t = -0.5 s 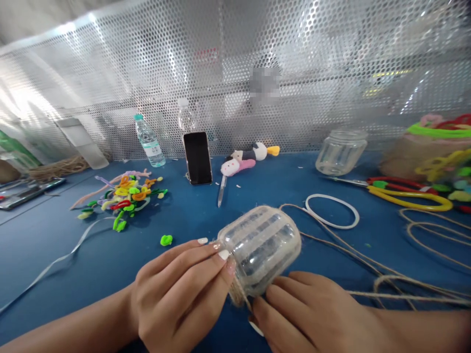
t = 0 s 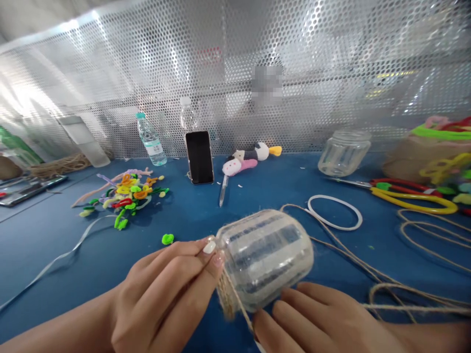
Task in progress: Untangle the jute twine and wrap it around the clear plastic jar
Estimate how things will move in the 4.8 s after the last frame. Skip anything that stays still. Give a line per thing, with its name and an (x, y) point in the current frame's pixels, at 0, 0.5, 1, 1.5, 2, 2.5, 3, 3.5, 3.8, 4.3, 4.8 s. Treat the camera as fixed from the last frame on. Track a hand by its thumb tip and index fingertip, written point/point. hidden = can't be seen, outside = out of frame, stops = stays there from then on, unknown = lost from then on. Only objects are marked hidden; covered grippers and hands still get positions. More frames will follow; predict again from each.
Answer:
clear plastic jar: (263, 259) (264, 252) (262, 251) (263, 251) (262, 255) (261, 248) (261, 247) (255, 244) (258, 244) (257, 246) (262, 249)
jute twine: (249, 302) (249, 302) (249, 302) (247, 305) (253, 318) (255, 300) (251, 302) (248, 295) (249, 290) (251, 293) (259, 294)
left hand: (211, 279)/(220, 263) (219, 268)/(230, 257) (220, 286)/(233, 268) (222, 275)/(242, 271) (215, 273)/(219, 261) (222, 264)/(227, 250) (232, 290)/(240, 280) (222, 264)/(225, 272) (225, 260)/(238, 263) (227, 275)/(234, 260) (222, 268)/(231, 256)

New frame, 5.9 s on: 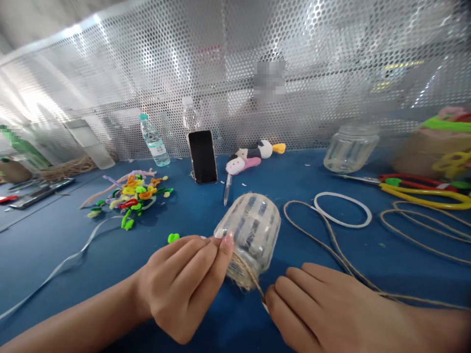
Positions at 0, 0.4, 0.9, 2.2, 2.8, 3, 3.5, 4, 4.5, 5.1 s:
clear plastic jar: (249, 236) (263, 254) (265, 251) (267, 254) (267, 254) (269, 255) (270, 257) (268, 256) (268, 255) (254, 243)
jute twine: (258, 286) (263, 311) hidden (260, 311) (265, 309) (264, 315) (262, 315) (261, 316) (258, 312) (255, 291)
left hand: (222, 257)/(229, 246) (223, 269)/(230, 258) (236, 287)/(252, 291) (241, 310)/(252, 310) (237, 309)/(252, 295) (237, 317)/(251, 300) (233, 317)/(244, 304) (238, 308)/(255, 306) (233, 306)/(242, 300) (221, 280)/(232, 264)
right hand: (289, 311)/(270, 310) (286, 320)/(264, 318) unknown

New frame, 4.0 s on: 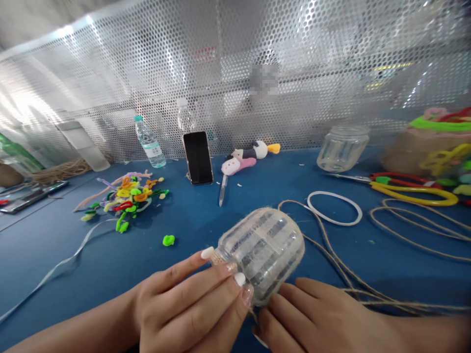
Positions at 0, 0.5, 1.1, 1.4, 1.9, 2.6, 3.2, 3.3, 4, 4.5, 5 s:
clear plastic jar: (260, 256) (260, 254) (246, 243) (250, 248) (268, 252) (265, 254) (263, 252) (262, 254) (261, 248) (258, 243) (264, 250)
jute twine: (254, 315) (251, 312) (248, 290) (253, 285) (252, 302) (256, 307) (262, 297) (262, 305) (259, 288) (258, 282) (257, 295)
left hand: (229, 308)/(247, 305) (224, 306)/(235, 300) (214, 281)/(225, 264) (214, 254)/(229, 253) (223, 258)/(225, 252) (229, 261)/(220, 249) (224, 290)/(242, 274) (225, 292)/(243, 276) (239, 299)/(255, 304) (239, 298)/(256, 296) (240, 288)/(245, 308)
right hand: (268, 327)/(261, 326) (265, 328)/(257, 323) (266, 312)/(262, 313) (262, 319)/(262, 307) (271, 317)/(261, 314) (278, 318)/(263, 318) (286, 313)/(273, 315) (284, 317)/(270, 315) (280, 298)/(271, 313) (282, 296)/(276, 316) (280, 298)/(270, 320)

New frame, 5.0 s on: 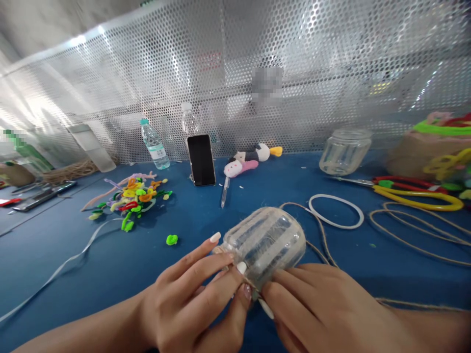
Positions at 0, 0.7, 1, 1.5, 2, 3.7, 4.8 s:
clear plastic jar: (263, 249) (262, 250) (260, 249) (251, 245) (261, 260) (263, 252) (243, 231)
jute twine: (255, 292) (250, 298) (250, 301) (248, 284) (253, 305) hidden (245, 287)
left hand: (240, 284)/(244, 304) (233, 302)/(235, 303) (236, 278)/(242, 286) (215, 254)/(223, 252) (214, 266)/(223, 245) (221, 269)/(238, 260) (212, 251)/(225, 242)
right hand: (277, 295)/(268, 317) (268, 311)/(253, 304) (271, 321)/(254, 306) (271, 304)/(257, 299) (282, 326)/(263, 321) unknown

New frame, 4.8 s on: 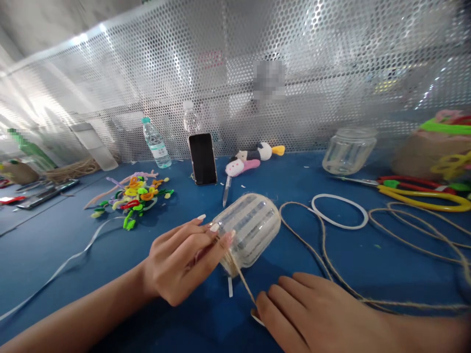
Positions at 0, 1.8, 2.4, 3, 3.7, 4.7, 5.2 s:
clear plastic jar: (245, 230) (266, 252) (265, 249) (253, 236) (248, 233) (233, 217) (231, 215)
jute twine: (247, 287) (262, 303) (256, 298) (249, 278) (240, 272) (217, 246) (218, 243)
left hand: (213, 250)/(227, 242) (219, 248)/(225, 243) (227, 284)/(247, 274) (215, 259)/(230, 252) (212, 244)/(218, 238) (194, 218)/(201, 216) (194, 217)/(199, 218)
right hand: (266, 319)/(262, 316) (285, 323)/(267, 324) (275, 317)/(257, 314) (270, 299)/(264, 308) (272, 296)/(259, 297) (243, 263)/(230, 262) (246, 257)/(233, 260)

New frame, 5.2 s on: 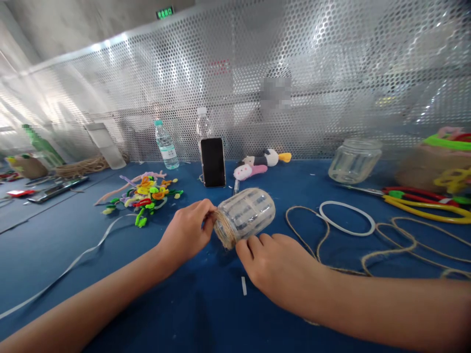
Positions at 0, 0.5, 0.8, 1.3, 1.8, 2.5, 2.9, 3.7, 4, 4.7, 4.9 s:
clear plastic jar: (245, 216) (246, 215) (247, 214) (244, 213) (242, 213) (241, 220) (240, 206) (242, 217) (260, 223) (319, 219) (329, 189)
jute twine: (232, 242) (319, 250) (320, 250) (317, 250) (236, 210) (325, 279) (325, 279) (248, 227) (322, 278) (342, 284) (338, 280)
left hand: (210, 216)/(214, 217) (222, 227)/(238, 216) (226, 243)/(232, 236) (218, 234)/(229, 230) (218, 224)/(224, 220) (215, 220)/(220, 224) (221, 217)/(219, 190) (224, 213)/(227, 204) (238, 194)/(245, 196) (294, 223)/(310, 212) (288, 218)/(302, 205)
right hand: (261, 257)/(249, 259) (252, 256)/(241, 256) (251, 255)/(239, 250) (252, 254)/(245, 256) (258, 217)/(261, 220) (244, 243)/(233, 196) (238, 232)/(243, 188) (236, 244)/(250, 192) (260, 222)/(255, 185) (336, 190)/(330, 197) (361, 178)/(355, 176)

